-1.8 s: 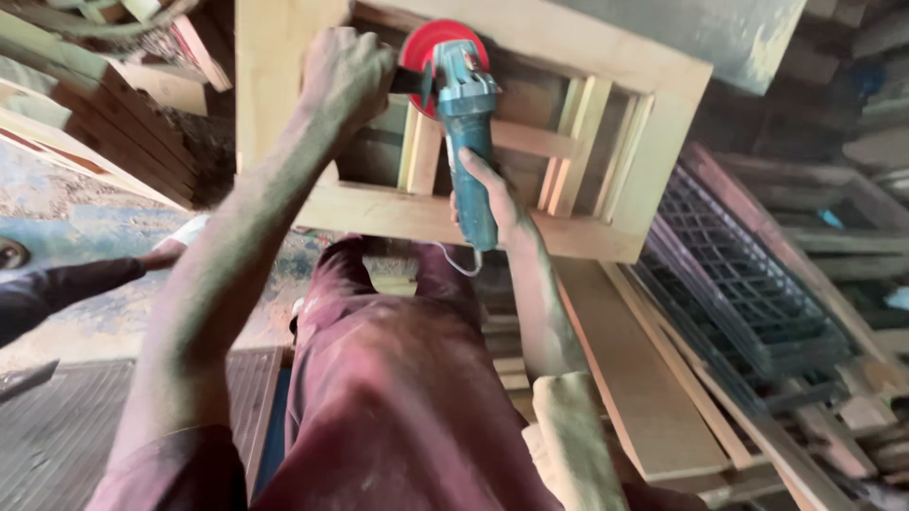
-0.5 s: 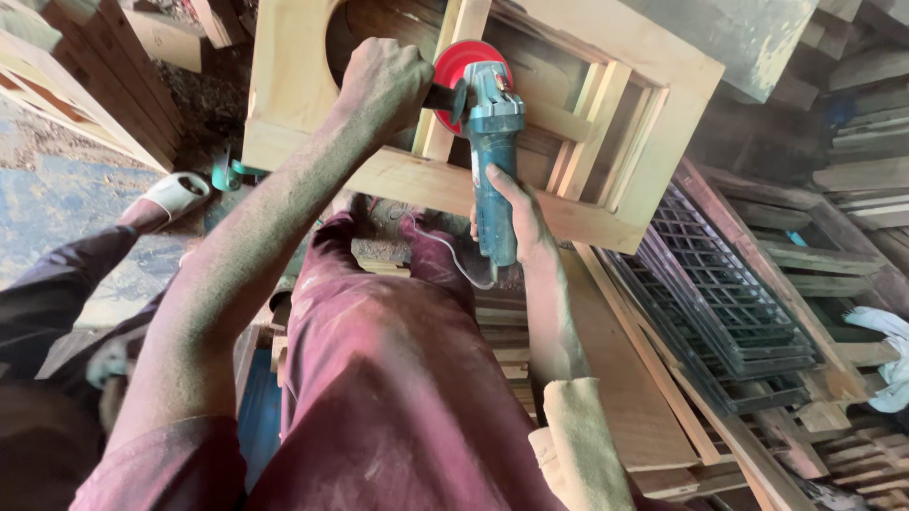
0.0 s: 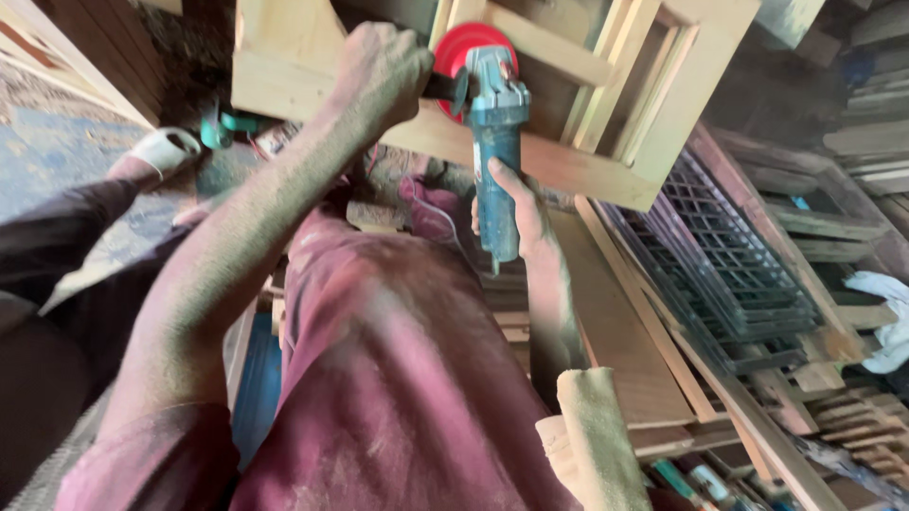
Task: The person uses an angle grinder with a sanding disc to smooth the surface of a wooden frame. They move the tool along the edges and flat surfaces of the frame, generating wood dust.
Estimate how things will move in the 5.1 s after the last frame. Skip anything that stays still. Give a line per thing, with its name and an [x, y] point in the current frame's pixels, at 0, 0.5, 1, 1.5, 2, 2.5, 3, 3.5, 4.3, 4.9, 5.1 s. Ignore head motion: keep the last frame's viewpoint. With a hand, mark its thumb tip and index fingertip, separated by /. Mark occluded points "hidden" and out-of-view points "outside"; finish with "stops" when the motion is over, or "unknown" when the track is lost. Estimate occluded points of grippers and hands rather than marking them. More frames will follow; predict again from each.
teal angle grinder with red sanding disc: [494, 131] [502, 99] [471, 135] [459, 181] [466, 179] [482, 167] [488, 162] [506, 162] [476, 149] [469, 148] [479, 147]
right hand: [496, 165]/[480, 182] [506, 112]/[484, 134] [474, 157]/[461, 171] [458, 214]/[451, 226] [466, 212]/[460, 225] [483, 202]/[476, 206] [485, 193]/[478, 201] [500, 195]/[491, 206] [478, 181]/[470, 199] [475, 181]/[468, 198] [482, 181]/[473, 195]

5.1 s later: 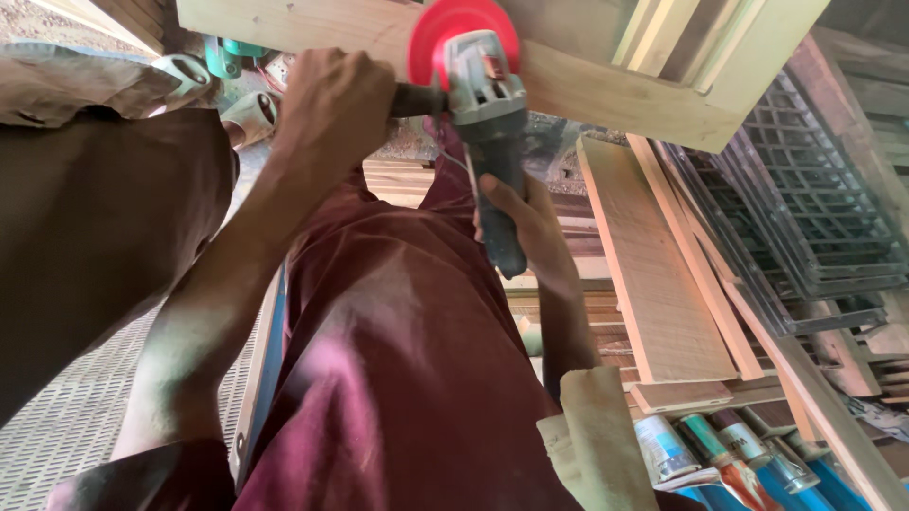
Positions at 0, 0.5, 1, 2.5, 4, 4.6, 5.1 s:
teal angle grinder with red sanding disc: [490, 132] [484, 124] [463, 120] [527, 134] [533, 27] outside outside
left hand: [370, 93]/[368, 100] [380, 109]/[366, 95] [360, 98]/[337, 98] [394, 84]/[401, 63] outside outside outside
right hand: [489, 181]/[482, 191] [486, 172]/[481, 189] [468, 177]/[466, 177] [493, 206]/[502, 196] [523, 105]/[524, 102] [556, 20]/[529, 52] outside/[528, 29]

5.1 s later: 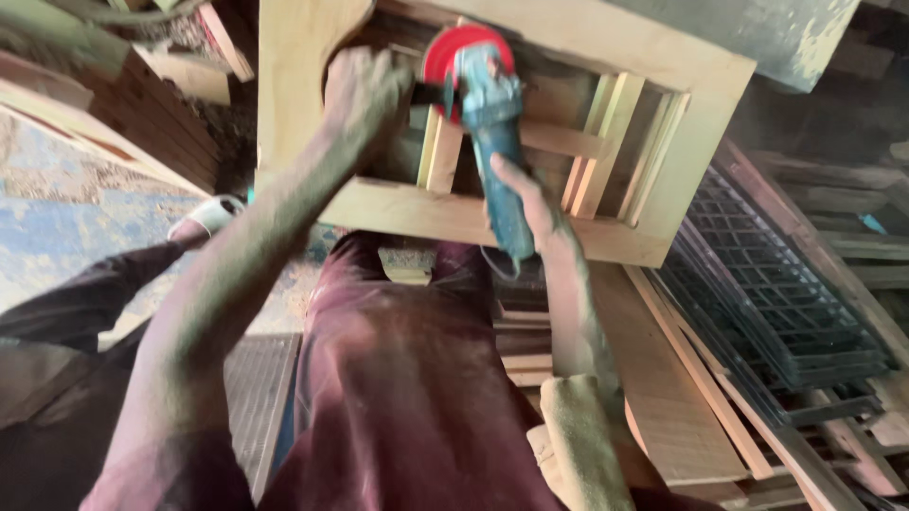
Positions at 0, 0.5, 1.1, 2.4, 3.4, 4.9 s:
teal angle grinder with red sanding disc: [493, 131] [482, 177] [476, 203] [456, 265] [500, 212] [562, 188]
left hand: [402, 102]/[397, 94] [387, 149]/[382, 148] [381, 176]/[377, 178] [377, 251]/[375, 244] [408, 179]/[412, 177] [480, 158]/[475, 160]
right hand: [497, 162]/[489, 181] [483, 214]/[475, 225] [476, 239]/[471, 251] [458, 299]/[455, 312] [503, 249]/[493, 259] [571, 220]/[560, 232]

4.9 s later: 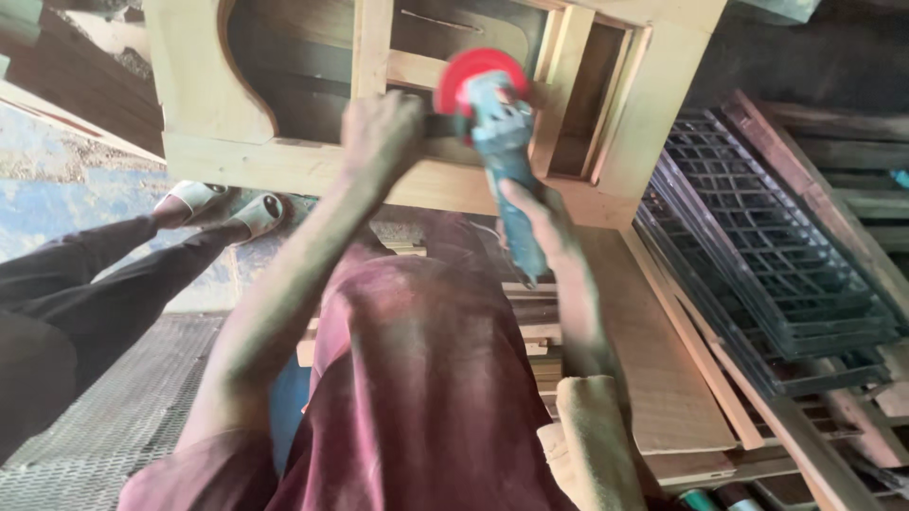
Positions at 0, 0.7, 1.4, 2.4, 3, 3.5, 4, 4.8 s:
teal angle grinder with red sanding disc: [504, 150] [576, 161] [483, 155] [605, 131] [599, 118] [596, 124] [607, 86] [588, 197]
left hand: [418, 119]/[413, 122] [486, 126]/[490, 126] [391, 138]/[387, 141] [518, 84]/[516, 84] [515, 73]/[513, 69] [508, 79]/[507, 80] [527, 41]/[524, 38] [507, 155]/[503, 155]
right hand: [509, 185]/[503, 198] [578, 191]/[560, 204] [501, 193]/[500, 211] [610, 160]/[588, 182] [606, 146]/[584, 170] [601, 155]/[580, 177] [613, 113]/[587, 137] [590, 227]/[572, 243]

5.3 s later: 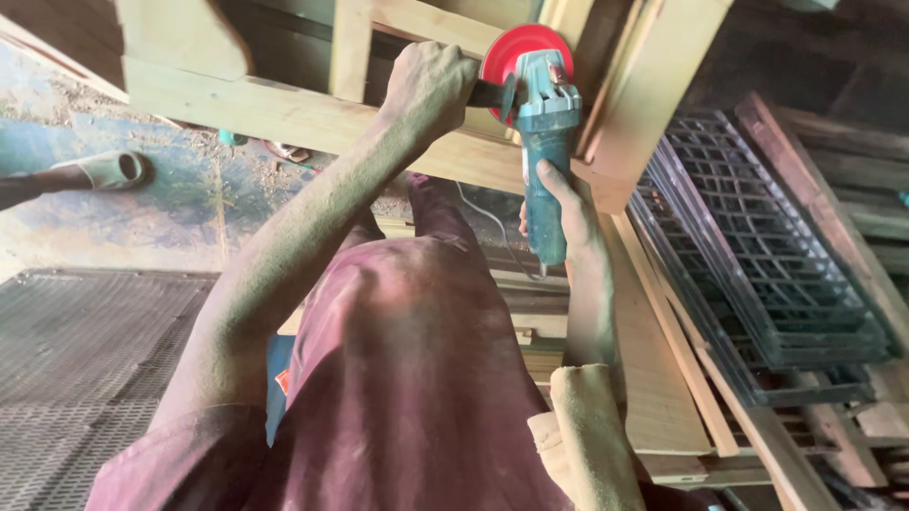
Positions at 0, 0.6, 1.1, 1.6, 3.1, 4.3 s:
teal angle grinder with red sanding disc: [545, 132] [413, 102] [427, 9] [412, 48] [386, 138] [390, 88]
left hand: [453, 89]/[457, 87] [318, 71]/[310, 74] outside unknown
right hand: [546, 162]/[531, 181] [414, 136]/[417, 154] [410, 30]/[412, 63] [408, 76]/[405, 103] [370, 188]/[377, 200] [381, 127]/[390, 149]

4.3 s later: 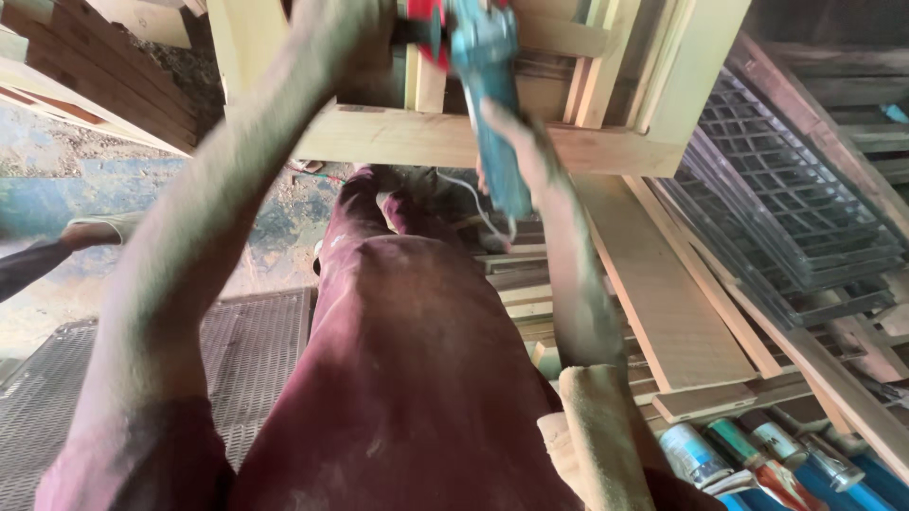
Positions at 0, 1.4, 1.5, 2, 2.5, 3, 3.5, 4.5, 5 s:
teal angle grinder with red sanding disc: [484, 71] [466, 209] [466, 198] [518, 154] [594, 137] [621, 57] [629, 106] [598, 266] [607, 251]
right hand: [488, 112]/[479, 134] [470, 241]/[467, 252] [474, 234]/[470, 246] [526, 190]/[516, 202] [598, 170]/[578, 184] [637, 91]/[613, 117] [643, 136]/[616, 156] [605, 295]/[590, 302] [597, 301]/[598, 286]

